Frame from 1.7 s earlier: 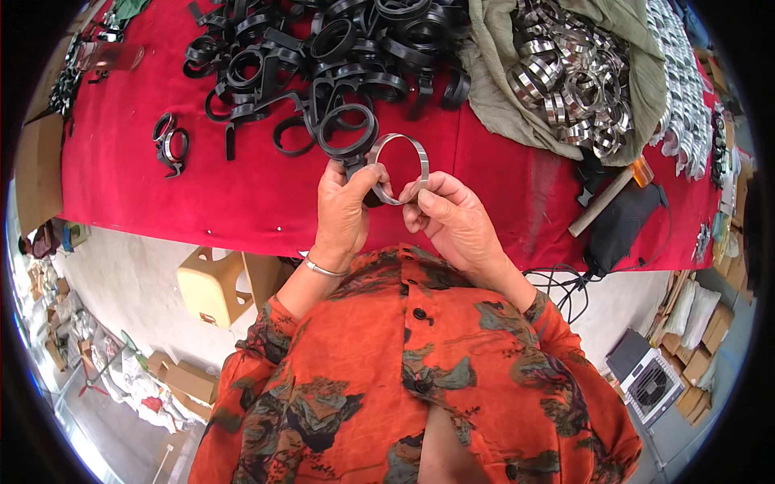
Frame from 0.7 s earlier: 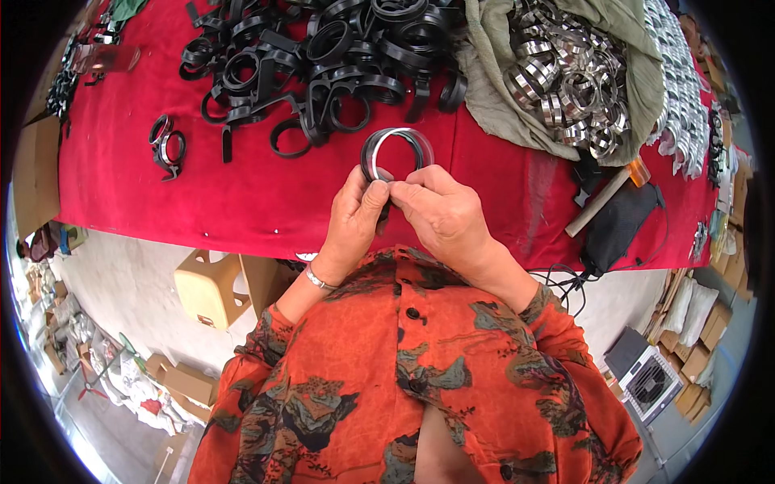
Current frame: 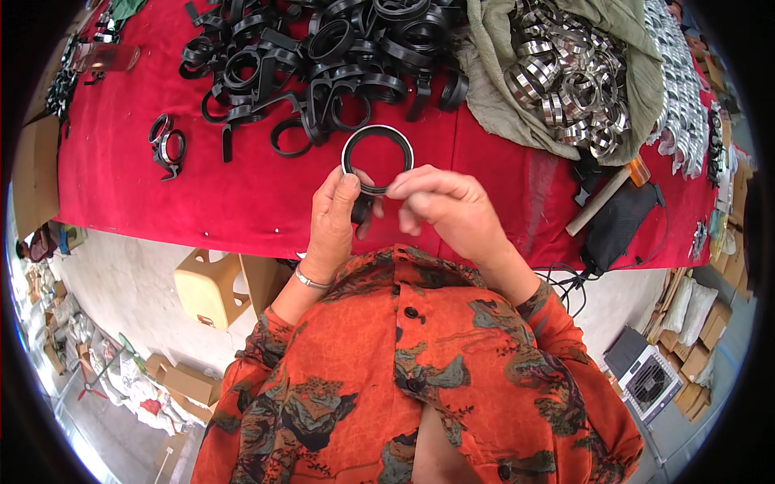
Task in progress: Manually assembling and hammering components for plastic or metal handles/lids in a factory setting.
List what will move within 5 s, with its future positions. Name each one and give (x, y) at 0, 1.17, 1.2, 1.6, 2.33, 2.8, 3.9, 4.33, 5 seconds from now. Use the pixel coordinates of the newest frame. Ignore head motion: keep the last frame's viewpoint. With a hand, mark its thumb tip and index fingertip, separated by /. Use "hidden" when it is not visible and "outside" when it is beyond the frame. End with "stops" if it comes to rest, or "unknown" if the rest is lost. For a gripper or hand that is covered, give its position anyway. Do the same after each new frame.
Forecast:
black plastic ring with handle: (377, 160) (180, 150) (173, 145) (172, 114) hidden hidden hidden hidden hidden
shiny metal band: (377, 159) (178, 148) (171, 143) (172, 110) hidden hidden hidden hidden hidden
black plastic ring with handle: hidden hidden hidden hidden (341, 121) (341, 121) (341, 121) (364, 143) (405, 163)
shiny metal band: hidden hidden hidden hidden (527, 111) (464, 155) (453, 168) (445, 181) (461, 165)
black plastic ring with handle: (291, 137) (291, 137) (291, 137) (291, 137) (388, 164) (381, 171) stops
shiny metal band: hidden hidden hidden hidden (493, 112) (397, 154) (461, 150) stops
left hand: (349, 172)/(368, 183) (204, 165)/(195, 163) (197, 160)/(185, 156) (293, 172)/(288, 158) (388, 169)/(385, 154) (375, 151)/(379, 166) (376, 202)/(374, 188) (343, 157)/(328, 135) (372, 195)/(373, 186)
right hand: (417, 198)/(398, 194) (387, 166)/(384, 162) (388, 163)/(386, 160) (412, 163)/(410, 156) (535, 122)/(532, 125) (462, 161)/(459, 162) (458, 187)/(459, 187) (451, 193)/(453, 193) (459, 189)/(462, 184)

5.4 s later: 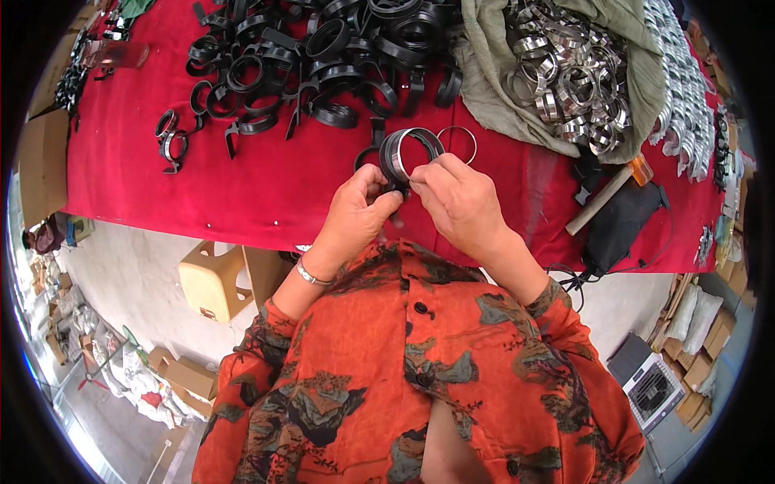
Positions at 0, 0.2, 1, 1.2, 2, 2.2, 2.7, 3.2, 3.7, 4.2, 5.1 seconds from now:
black plastic ring with handle: (408, 157) (412, 161) (397, 181) (383, 177) (206, 124) (164, 112) (164, 99) stops
shiny metal band: (417, 156) (418, 160) (399, 177) (385, 174) (208, 123) (163, 111) (164, 98) stops
black plastic ring with handle: (373, 166) (373, 166) (373, 166) (373, 166) (373, 166) (373, 166) (373, 166) (373, 166) (382, 169) (412, 161) (424, 157)
shiny metal band: (457, 145) (457, 145) (457, 145) (457, 145) (457, 145) (453, 143) (425, 138) (421, 161) (457, 166) (461, 173) (430, 157)
left hand: (398, 193)/(394, 189) (401, 199)/(395, 193) (368, 188)/(383, 200) (355, 185)/(370, 196) (205, 137)/(211, 146) (167, 119)/(171, 129) (364, 162)/(369, 154) (392, 175)/(396, 181) (373, 171)/(391, 157) (385, 167)/(398, 153) (412, 182)/(415, 170)
right hand: (421, 186)/(424, 182) (420, 192)/(421, 187) (424, 160)/(414, 156) (403, 180)/(399, 156) (406, 168)/(405, 161) (444, 167)/(447, 156) (445, 153)/(443, 163) (459, 158)/(440, 167) (461, 184)/(452, 186) (461, 197)/(463, 186) (430, 193)/(430, 182)

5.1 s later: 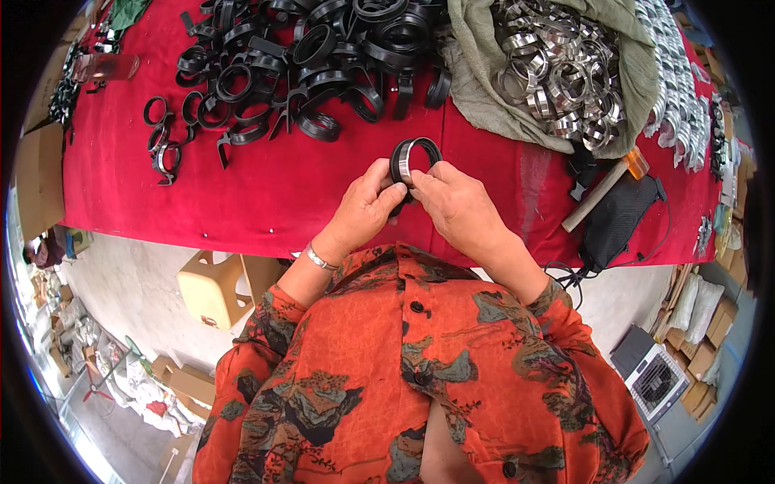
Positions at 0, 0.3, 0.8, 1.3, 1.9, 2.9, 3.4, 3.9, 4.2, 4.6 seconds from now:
black plastic ring with handle: (413, 162) (420, 162) (415, 168) (417, 168) (403, 167) (348, 182) (165, 125) (172, 118) stops
shiny metal band: (419, 161) (427, 161) (420, 167) (424, 167) (402, 166) (347, 181) (165, 121) (171, 117) stops
black plastic ring with handle: (247, 132) (247, 132) (247, 132) (247, 132) (247, 132) (247, 132) (247, 132) (247, 132) (287, 124) (280, 138)
left hand: (403, 186)/(407, 173) (410, 188)/(407, 182) (408, 184)/(405, 187) (405, 185)/(408, 189) (381, 169)/(386, 184) (338, 187)/(337, 198) (185, 131)/(176, 130) (263, 134)/(260, 130) (276, 148)/(279, 151) (317, 173)/(312, 170)
right hand: (421, 196)/(421, 185) (425, 192)/(427, 184) (423, 200)/(415, 176) (427, 196)/(424, 185) (424, 187)/(422, 170) (392, 173)/(379, 171) (396, 160)/(395, 151) (502, 97)/(511, 86) (528, 87)/(538, 82) (505, 122)/(503, 120)

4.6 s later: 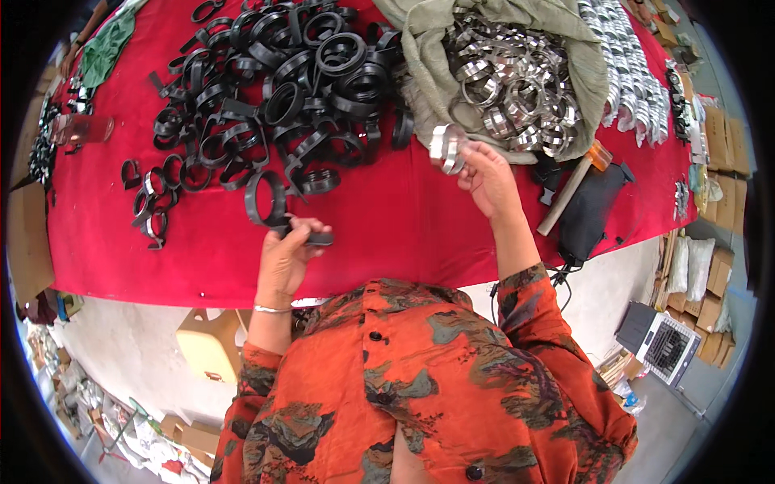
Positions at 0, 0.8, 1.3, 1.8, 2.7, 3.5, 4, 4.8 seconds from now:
black plastic ring with handle: (265, 198) (363, 179) (341, 191) (353, 204) (368, 220) (378, 219) (367, 224) (126, 196)
shiny metal band: (446, 148) (390, 234) (384, 236) (391, 256) (382, 212) (378, 217) (367, 222) (124, 194)
shiny metal band: (454, 150) (393, 233) (443, 175) (441, 176) stops
left hand: (304, 226)/(298, 224) (363, 211)/(373, 204) (353, 217)/(356, 208) (351, 234)/(357, 225) (365, 242)/(358, 230) (357, 225)/(359, 233) (348, 232)/(348, 238) (128, 199)/(126, 206)
right hand: (467, 149)/(466, 147) (409, 218)/(390, 204) (445, 176)/(445, 161) (406, 243)/(404, 245) (393, 234)/(395, 229) (403, 202)/(409, 188) (388, 207)/(377, 197) (433, 190)/(432, 179)

